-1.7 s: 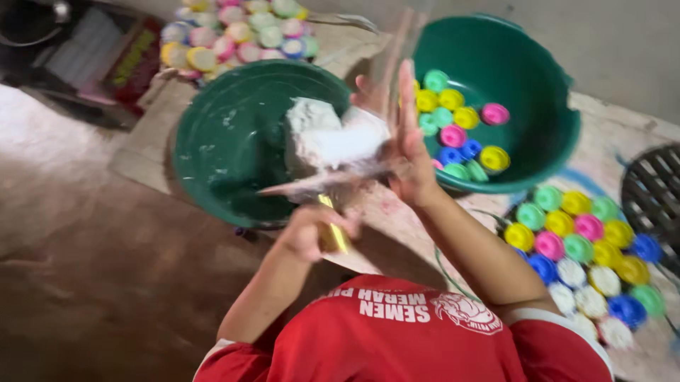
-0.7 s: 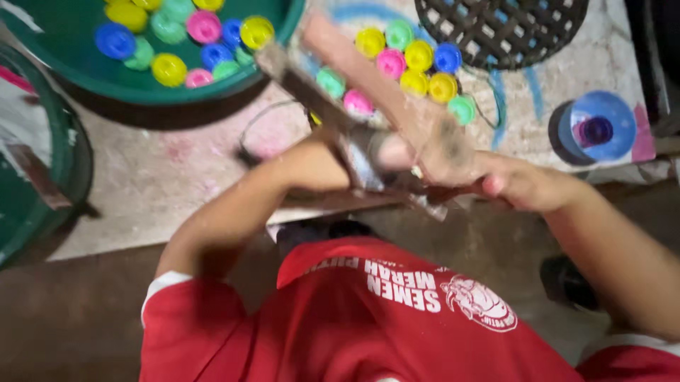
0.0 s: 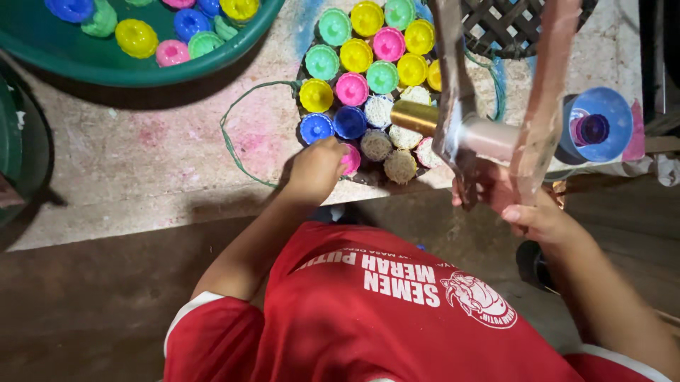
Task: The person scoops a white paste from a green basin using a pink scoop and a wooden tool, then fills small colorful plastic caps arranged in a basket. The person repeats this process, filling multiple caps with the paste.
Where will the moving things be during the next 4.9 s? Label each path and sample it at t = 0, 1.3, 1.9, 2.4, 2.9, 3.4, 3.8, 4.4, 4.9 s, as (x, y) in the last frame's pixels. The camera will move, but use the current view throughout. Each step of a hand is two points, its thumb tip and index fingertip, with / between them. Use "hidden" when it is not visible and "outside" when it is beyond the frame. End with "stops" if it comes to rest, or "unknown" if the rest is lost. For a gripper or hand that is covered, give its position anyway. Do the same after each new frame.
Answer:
wooden dough press with brass nozzle: (487, 133) (385, 136) (381, 131) (374, 129) (382, 116) (403, 107) (432, 93) (382, 100) (375, 96)
left hand: (343, 165)/(343, 154) (305, 85)/(322, 84) (307, 78)/(322, 75) (301, 71)/(316, 68) (302, 55)/(320, 54) (348, 128)/(355, 107) (352, 136)/(350, 106) (308, 41)/(326, 53) (309, 36)/(324, 49)
right hand: (507, 217)/(461, 167) (437, 144)/(431, 178) (425, 143)/(426, 178) (417, 139)/(425, 177) (421, 132)/(431, 167) (446, 124)/(432, 157) (473, 120)/(442, 148) (422, 106)/(432, 146) (414, 106)/(424, 142)

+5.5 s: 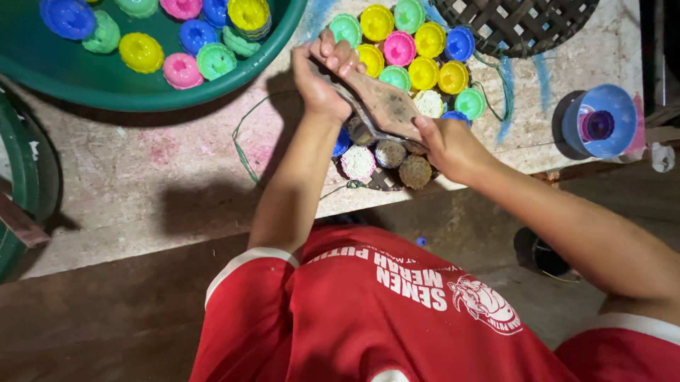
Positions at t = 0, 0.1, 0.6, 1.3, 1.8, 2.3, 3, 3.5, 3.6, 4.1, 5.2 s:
wooden dough press with brass nozzle: (382, 108) (386, 106) (389, 92) (436, 73) (410, 268) outside outside outside outside outside outside
wooden-handled spatula: (19, 221) (19, 221) (19, 221) (19, 221) (19, 221) (19, 221) (19, 221) outside outside outside outside
left hand: (311, 38)/(325, 54) (310, 36)/(325, 54) (303, 18)/(333, 38) (334, 135)/(352, 112) (515, 282)/(496, 260) (294, 336)/(318, 307) outside outside outside outside outside
right hand: (422, 115)/(429, 150) (424, 112)/(433, 146) (429, 105)/(434, 131) (464, 109)/(449, 136) (506, 269)/(551, 226) outside outside outside outside outside outside

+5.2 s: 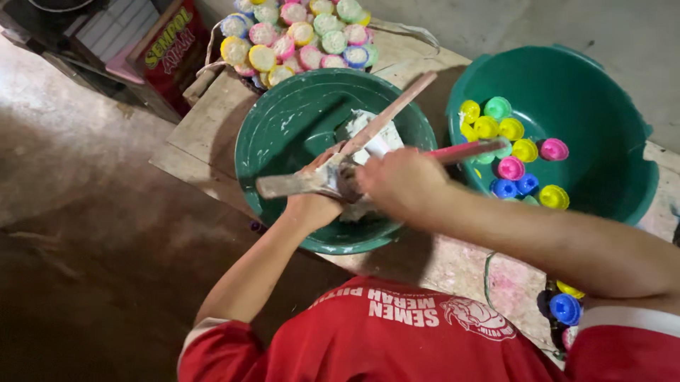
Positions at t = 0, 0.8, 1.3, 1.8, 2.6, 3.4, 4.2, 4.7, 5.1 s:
wooden dough press with brass nozzle: (338, 168) (318, 138) (351, 156) (257, 115) (480, 278) outside outside outside outside
wooden-handled spatula: (430, 161) (403, 179) (451, 177) (416, 181) (419, 162) stops
left hand: (356, 197)/(347, 150) (332, 159)/(315, 127) (346, 180)/(337, 136) (280, 158)/(278, 141) (462, 293)/(462, 253) (579, 262)/(595, 249) (540, 223)/(534, 221) (528, 276)/(521, 278) (563, 270)/(558, 265)
right hand: (385, 187)/(385, 178) (396, 187)/(386, 170) (402, 188)/(390, 177) (400, 196)/(385, 172) (530, 314)/(571, 305) outside outside/(647, 380) outside outside

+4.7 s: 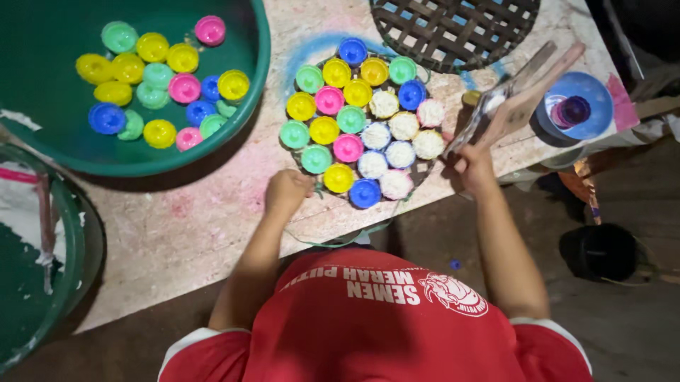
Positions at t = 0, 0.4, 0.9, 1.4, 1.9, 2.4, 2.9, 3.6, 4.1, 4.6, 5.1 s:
wooden dough press with brass nozzle: (501, 109) (530, 78) (399, 159) (381, 151) (374, 150) (379, 148) (386, 138) (426, 118) (422, 160) stops
left hand: (311, 179)/(309, 184) (314, 163)/(310, 160) (312, 99)/(339, 94) (307, 110)/(321, 106) (310, 108)/(320, 106) (316, 98)/(327, 98) (319, 87)/(331, 88) (359, 165)/(371, 143) (337, 91)/(374, 97) (356, 100)/(371, 116) (357, 105)/(370, 119)
right hand: (459, 148)/(451, 136) (491, 139)/(487, 115) (449, 157)/(427, 196) (422, 153)/(429, 190) (413, 159)/(421, 195) (419, 154)/(435, 193) (423, 145)/(437, 183) (456, 142)/(441, 165) (465, 163)/(463, 203) (463, 161)/(473, 191) (459, 162)/(468, 189)

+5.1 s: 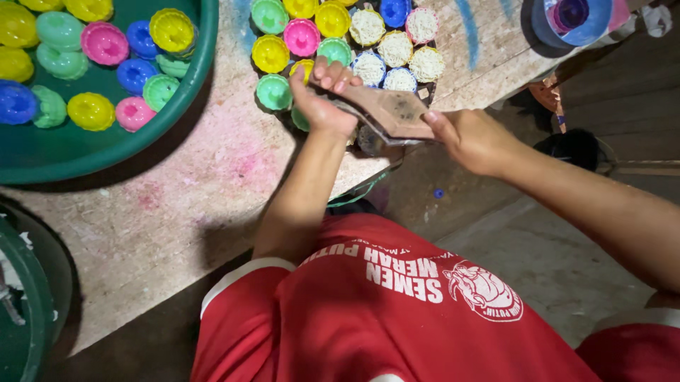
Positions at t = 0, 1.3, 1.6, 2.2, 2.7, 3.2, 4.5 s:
wooden dough press with brass nozzle: (387, 114) (416, 68) (327, 176) outside outside outside outside
wooden-handled spatula: (8, 302) (8, 302) (8, 302) (8, 302) (8, 302) outside outside
left hand: (297, 60)/(315, 76) (325, 154)/(333, 106) (391, 183)/(394, 173) outside/(391, 381) outside outside outside
right hand: (428, 113)/(439, 140) (455, 94)/(454, 121) (429, 207)/(450, 151) outside/(484, 360) outside outside outside

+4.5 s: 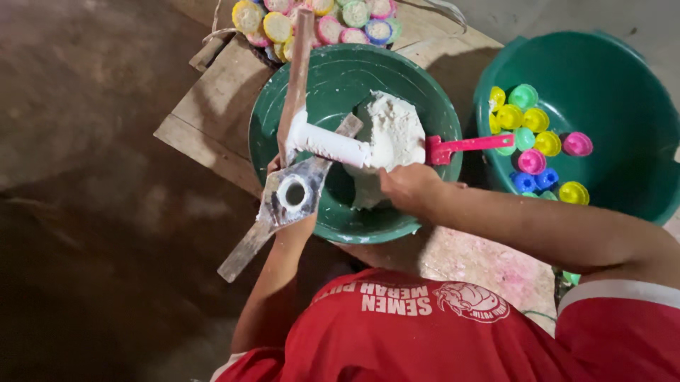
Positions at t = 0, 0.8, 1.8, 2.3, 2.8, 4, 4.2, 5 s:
wooden dough press with brass nozzle: (295, 164) (365, 177) (357, 181) (318, 138) (330, 122) (497, 287) (554, 291) outside
wooden-handled spatula: (409, 178) (501, 153) (528, 202) (457, 178) (412, 166) (476, 165) (476, 165) hidden
left hand: (318, 177)/(305, 160) (379, 190)/(370, 156) (372, 189)/(367, 143) (339, 152)/(321, 127) (349, 141)/(333, 111) (492, 297)/(502, 272) (552, 329)/(569, 330) outside
right hand: (393, 190)/(383, 172) (452, 185)/(437, 172) (464, 215)/(449, 190) (445, 190)/(433, 161) (409, 180)/(402, 149) (551, 324)/(600, 320) (607, 342)/(667, 288) outside

